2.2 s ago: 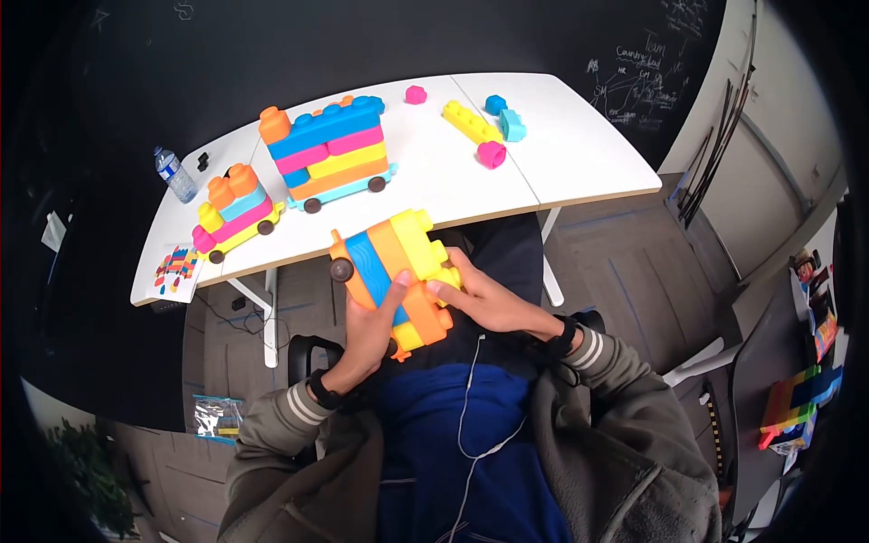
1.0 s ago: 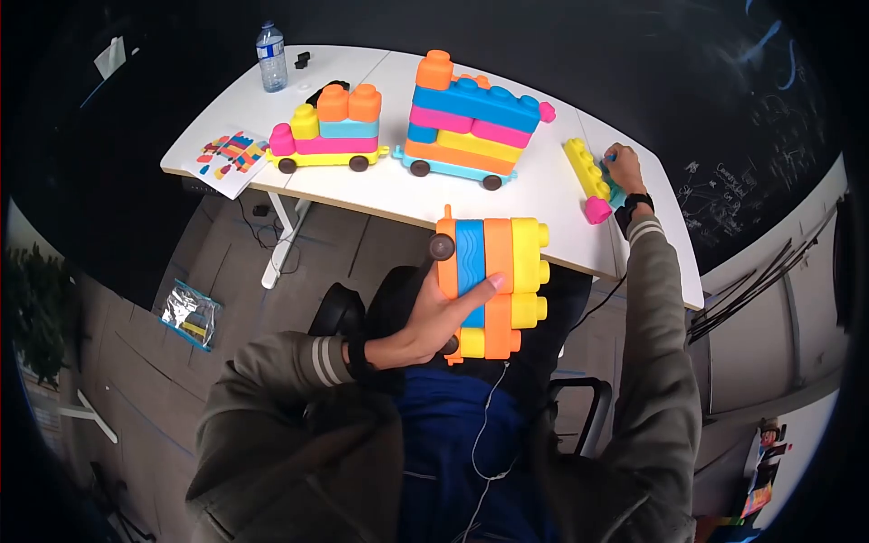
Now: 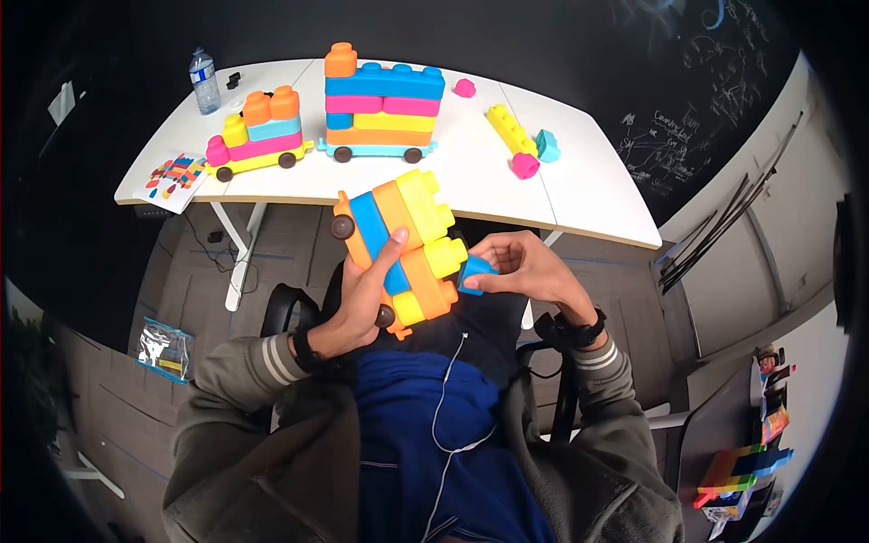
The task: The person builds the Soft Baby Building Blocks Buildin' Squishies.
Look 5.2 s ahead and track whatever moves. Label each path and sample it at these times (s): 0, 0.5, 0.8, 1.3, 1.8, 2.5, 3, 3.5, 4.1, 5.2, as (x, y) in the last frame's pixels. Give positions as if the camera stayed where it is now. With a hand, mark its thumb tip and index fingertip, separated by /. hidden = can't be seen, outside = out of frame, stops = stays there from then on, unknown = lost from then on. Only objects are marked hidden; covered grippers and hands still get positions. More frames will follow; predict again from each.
block wagon with orange base: (395, 252) (404, 247) (399, 248) (403, 238) (396, 253) (396, 244) (400, 243) (406, 240) (412, 231) (415, 242)
small blue block: (475, 276) (460, 287) (460, 284) (459, 273) (456, 283) (455, 271) (453, 272) (452, 280) stops
long yellow block: (512, 132) (512, 132) (512, 132) (515, 113) (492, 163) (479, 185) (460, 218) (457, 222) (462, 215) (462, 224)
light blue two-stud block: (547, 145) (547, 145) (547, 145) (547, 145) (547, 145) (547, 145) (547, 145) (547, 145) (547, 145) (514, 198)
left hand: (402, 231)/(411, 220) (409, 226)/(416, 217) (407, 227)/(414, 217) (400, 215)/(405, 206) (401, 229)/(407, 222) (399, 220)/(407, 216) (398, 222)/(406, 219) (405, 221)/(410, 214) (401, 217)/(407, 202) (400, 224)/(413, 218)
right hand: (471, 281)/(466, 263) (456, 290)/(449, 261) (508, 123)/(528, 111) (515, 123)/(526, 102) (497, 186)/(510, 153) (491, 205)/(497, 171) (466, 237)/(475, 191) (457, 246)/(473, 192) (528, 177)/(496, 170) (502, 197)/(511, 165)

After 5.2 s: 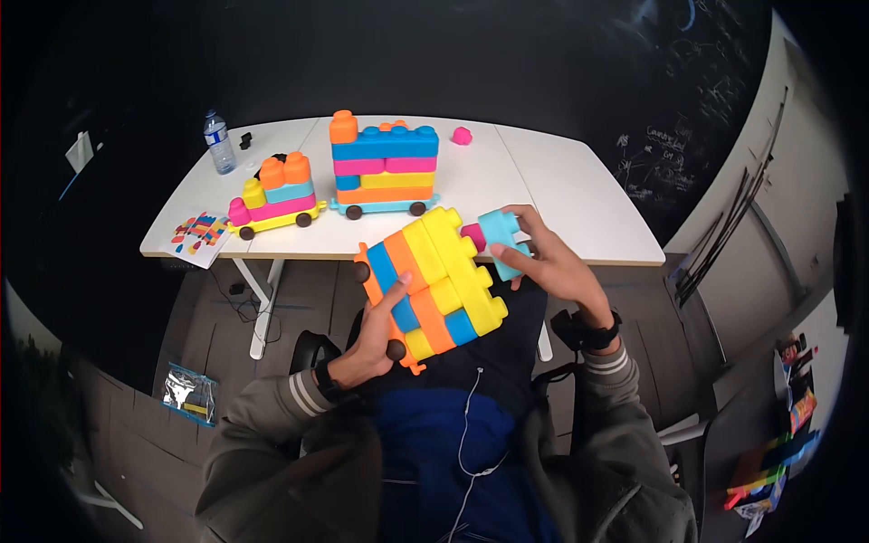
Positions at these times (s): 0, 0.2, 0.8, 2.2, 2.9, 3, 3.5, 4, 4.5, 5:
block wagon with orange base: (424, 289) (422, 289) (401, 272) (373, 262) (498, 204) (516, 196) (518, 199) (529, 194) (511, 193) (520, 194)
small blue block: (459, 326) (460, 327) (440, 309) (431, 291) (543, 228) (554, 224) (561, 206) (572, 194) (555, 194) (560, 195)
long yellow block: (464, 270) (465, 272) (435, 250) (405, 234) (530, 174) (542, 172) (529, 176) (539, 172) (520, 171) (528, 172)
light blue two-stud block: (505, 243) (490, 255) (455, 229) (429, 215) (550, 156) (563, 154) (535, 156) (546, 154) (526, 149) (536, 151)
small pink block: (472, 236) hidden hidden (475, 253) (581, 198) (593, 195) (574, 170) (582, 161) (567, 158) (572, 159)
left hand: (408, 275)/(421, 267) (409, 275)/(421, 267) (379, 256)/(404, 247) (356, 260)/(369, 245) (421, 280)/(418, 250) (422, 282)/(422, 254) (408, 274)/(412, 262) (309, 205)/(274, 173) (472, 163)/(470, 153) (305, 194)/(296, 141)
right hand: (495, 244)/(502, 211) (482, 249)/(488, 224) (502, 205)/(477, 192) (448, 258)/(480, 252) (513, 225)/(514, 198) (525, 218)/(528, 196) (539, 210)/(550, 185) (555, 201)/(564, 186) (549, 210)/(563, 190) (567, 194)/(590, 178)

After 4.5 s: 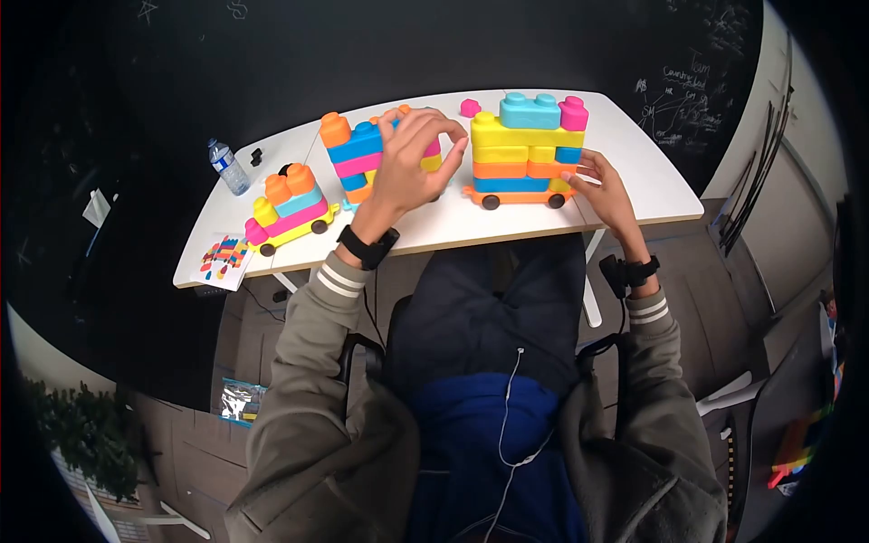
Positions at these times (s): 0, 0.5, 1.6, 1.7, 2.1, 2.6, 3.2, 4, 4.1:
block wagon with light blue base: (373, 166) (373, 166) (373, 166) (373, 166) (401, 163) (401, 165) (408, 164) stops
small block car with yellow base: (289, 213) (294, 214) (347, 198) stops
left hand: (460, 140)/(455, 131) (308, 204)/(290, 154) (375, 137)/(360, 58) (409, 138)/(412, 62) (405, 150)/(415, 108) (406, 164)/(417, 113) (414, 167)/(428, 117) stops
right hand: (563, 173)/(575, 148) (567, 155)/(587, 134) (551, 151)/(599, 116) (547, 157)/(586, 124) (548, 157)/(566, 139) (552, 162)/(562, 143) stops

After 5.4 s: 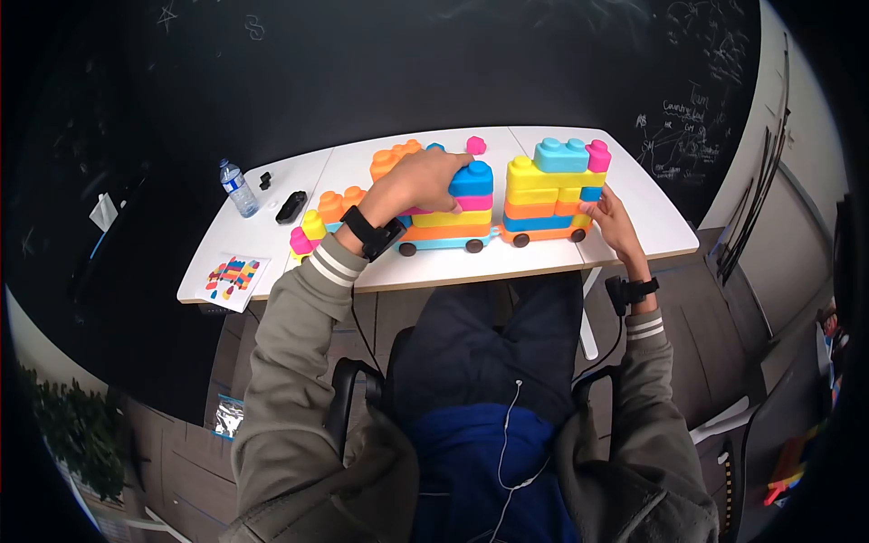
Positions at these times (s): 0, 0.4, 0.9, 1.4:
left hand: (455, 207)/(465, 156) (455, 207)/(463, 154) (461, 208)/(466, 161) (258, 76)/(283, 65)
right hand: (580, 200)/(583, 177) (580, 200)/(584, 177) (578, 201)/(581, 177) (625, 165)/(633, 151)

